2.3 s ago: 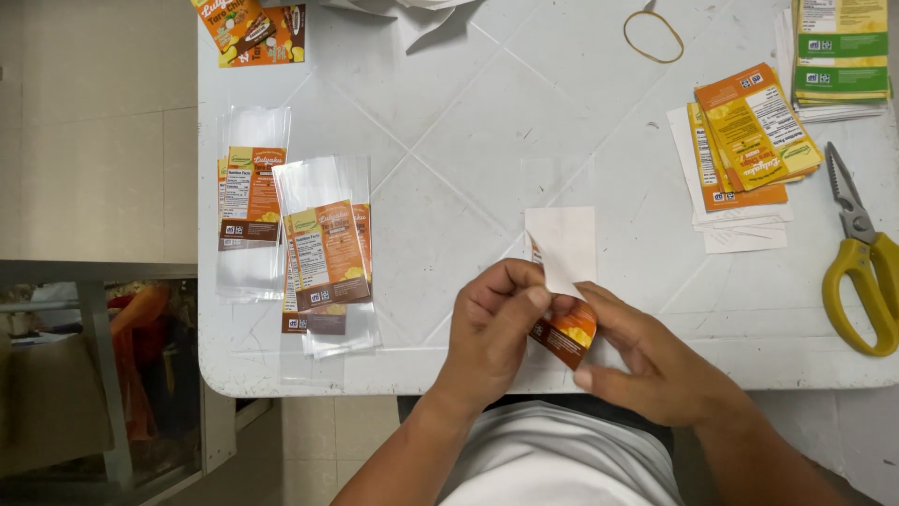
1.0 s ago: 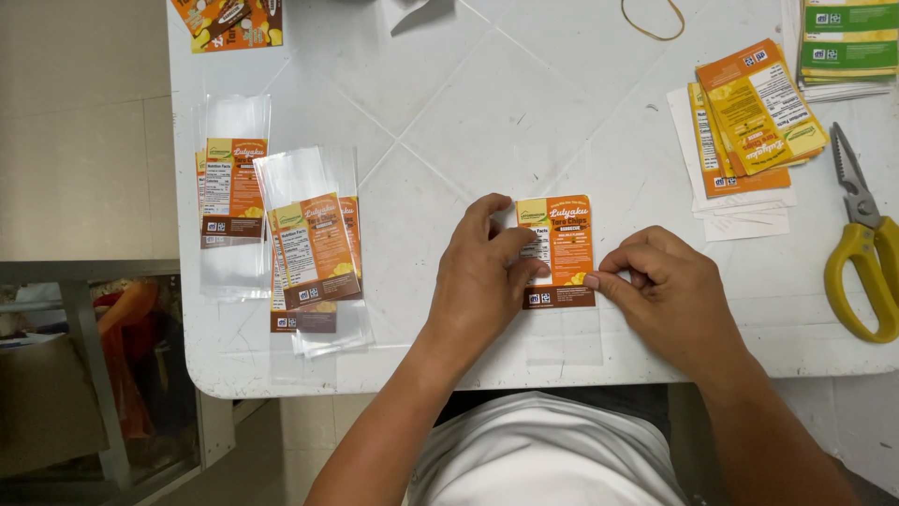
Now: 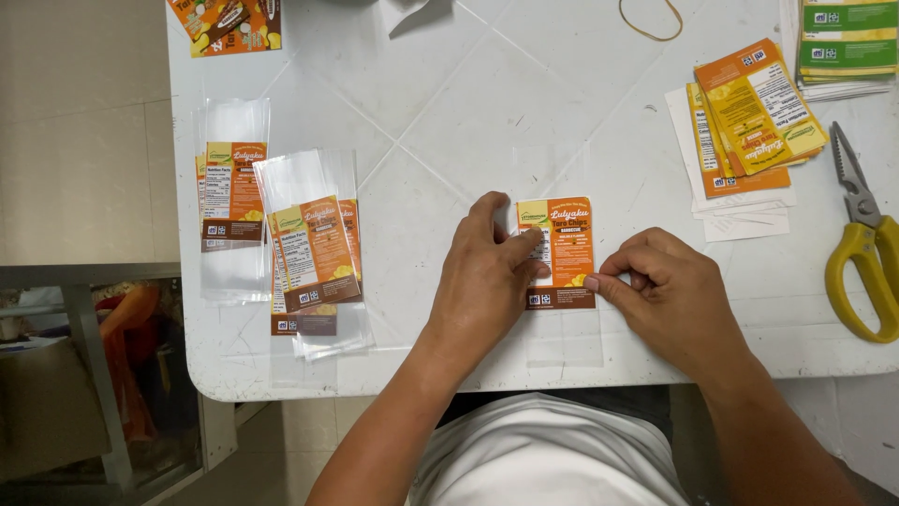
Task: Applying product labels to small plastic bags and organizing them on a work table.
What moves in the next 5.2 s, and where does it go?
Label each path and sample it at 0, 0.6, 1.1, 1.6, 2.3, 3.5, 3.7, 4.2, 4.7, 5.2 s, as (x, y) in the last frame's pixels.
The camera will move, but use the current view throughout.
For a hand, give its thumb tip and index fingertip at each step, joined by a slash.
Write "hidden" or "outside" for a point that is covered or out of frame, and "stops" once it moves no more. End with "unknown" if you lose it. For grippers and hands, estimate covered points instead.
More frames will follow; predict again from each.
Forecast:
orange product label: (555, 253) (556, 253) (556, 253) (556, 254) (557, 254) (554, 257) (556, 259) (614, 284) (638, 215) (342, 210)
clear plastic bag: (558, 259) (558, 259) (558, 259) (558, 259) (558, 259) (558, 259) (553, 282) (612, 295) (643, 224) (327, 217)
white label backing paper: hidden hidden hidden hidden hidden (520, 447) (499, 423) (450, 392) (436, 374) (391, 455)
left hand: (531, 262)/(531, 241) (544, 272)/(537, 236) (545, 270)/(537, 232) (540, 270)/(539, 233) (547, 271)/(541, 233) (470, 438)/(484, 413) (443, 424)/(457, 400) (398, 403)/(400, 369) (385, 380)/(377, 339) (309, 419)/(302, 412)
right hand: (590, 281)/(601, 281) (591, 280)/(603, 281) (591, 281)/(603, 282) (591, 281)/(603, 282) (584, 189)/(625, 183) (534, 309)/(552, 246) (543, 321)/(544, 283) (662, 328)/(638, 332) (738, 263)/(707, 238) (437, 287)/(381, 252)

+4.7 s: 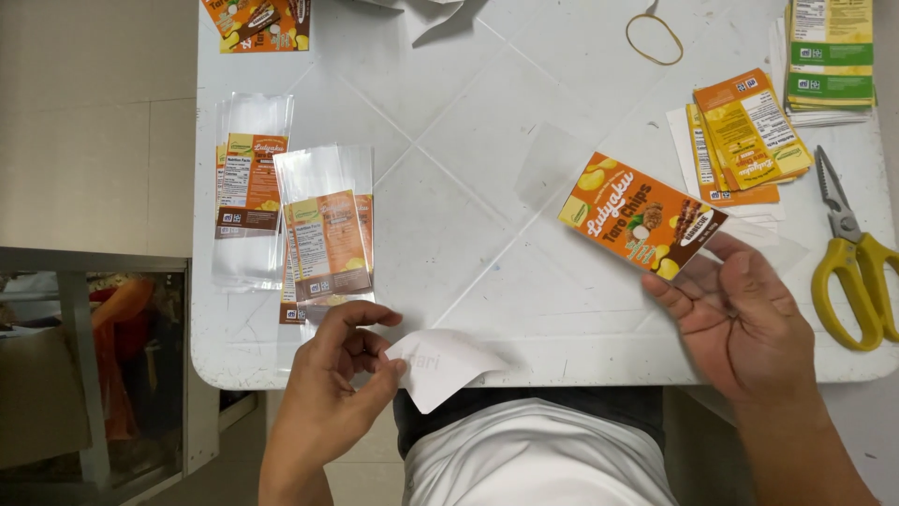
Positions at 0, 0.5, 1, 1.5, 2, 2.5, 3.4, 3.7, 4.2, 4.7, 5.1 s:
orange product label: (642, 216) (370, 191) (358, 250) (358, 250) (358, 250) (358, 250) (359, 237) (347, 257) (370, 254) (379, 264) hidden
clear plastic bag: (649, 221) (373, 191) (361, 253) (361, 253) (361, 253) (361, 253) (364, 243) (350, 260) (374, 259) (380, 268) hidden
white label backing paper: (441, 365) (396, 443) (295, 260) outside outside stops
larger stack of labeled bags: (326, 253) (326, 253) (326, 253) (326, 253) (326, 253) (323, 251) (369, 237) (358, 243) (379, 251) (385, 256) (404, 247)
left hand: (397, 363)/(391, 323) (321, 398)/(315, 390) (237, 295)/(237, 286) outside (286, 172)/(280, 142) (363, 308)/(306, 290) (370, 313)/(305, 282) (362, 322)/(311, 284) (386, 339)/(335, 301) (383, 356)/(330, 302) (307, 322)/(247, 296)
right hand: (734, 262)/(706, 239) (458, 267)/(409, 229) (411, 309)/(407, 245) (462, 231)/(450, 220) (458, 238)/(447, 223) (452, 248)/(446, 232) (407, 321)/(400, 259) (402, 256)/(385, 217) (335, 225)/(327, 155) (372, 231)/(356, 185) (457, 240)/(451, 137)

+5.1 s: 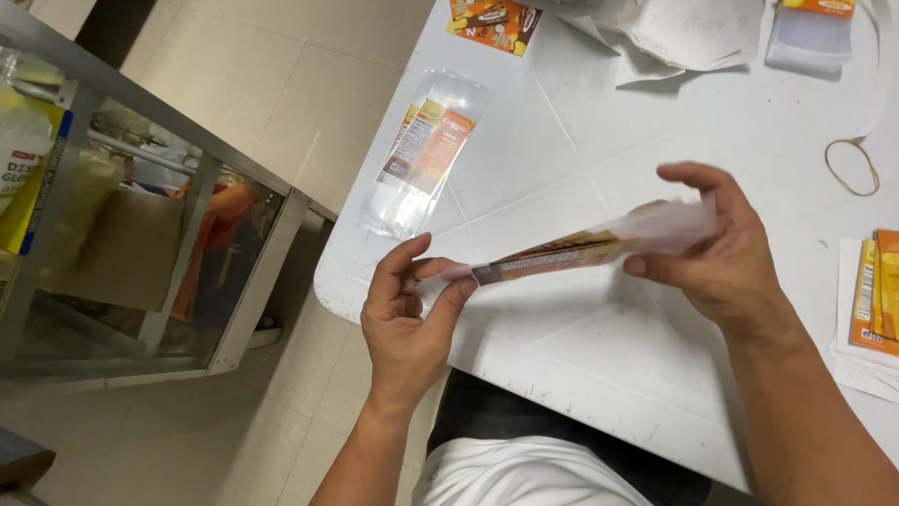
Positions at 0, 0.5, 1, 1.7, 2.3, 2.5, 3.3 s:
larger stack of labeled bags: (551, 257) (565, 272) (563, 272) (567, 265) (586, 279) (590, 278) (716, 272)
smaller stack of labeled bags: (426, 148) (426, 148) (430, 146) (411, 130) (556, 246) (554, 246) (536, 239)
left hand: (470, 286)/(430, 243) (490, 286)/(479, 259) (452, 188)/(377, 117) (375, 166)/(380, 156) (498, 248)/(505, 255) (500, 244)/(507, 255) (501, 243)/(511, 231)
right hand: (627, 272)/(660, 180) (629, 268)/(642, 238) (634, 259)/(633, 241) (649, 254)/(641, 236) (676, 246)/(655, 225) (678, 244)/(666, 225) (826, 230)/(865, 212)

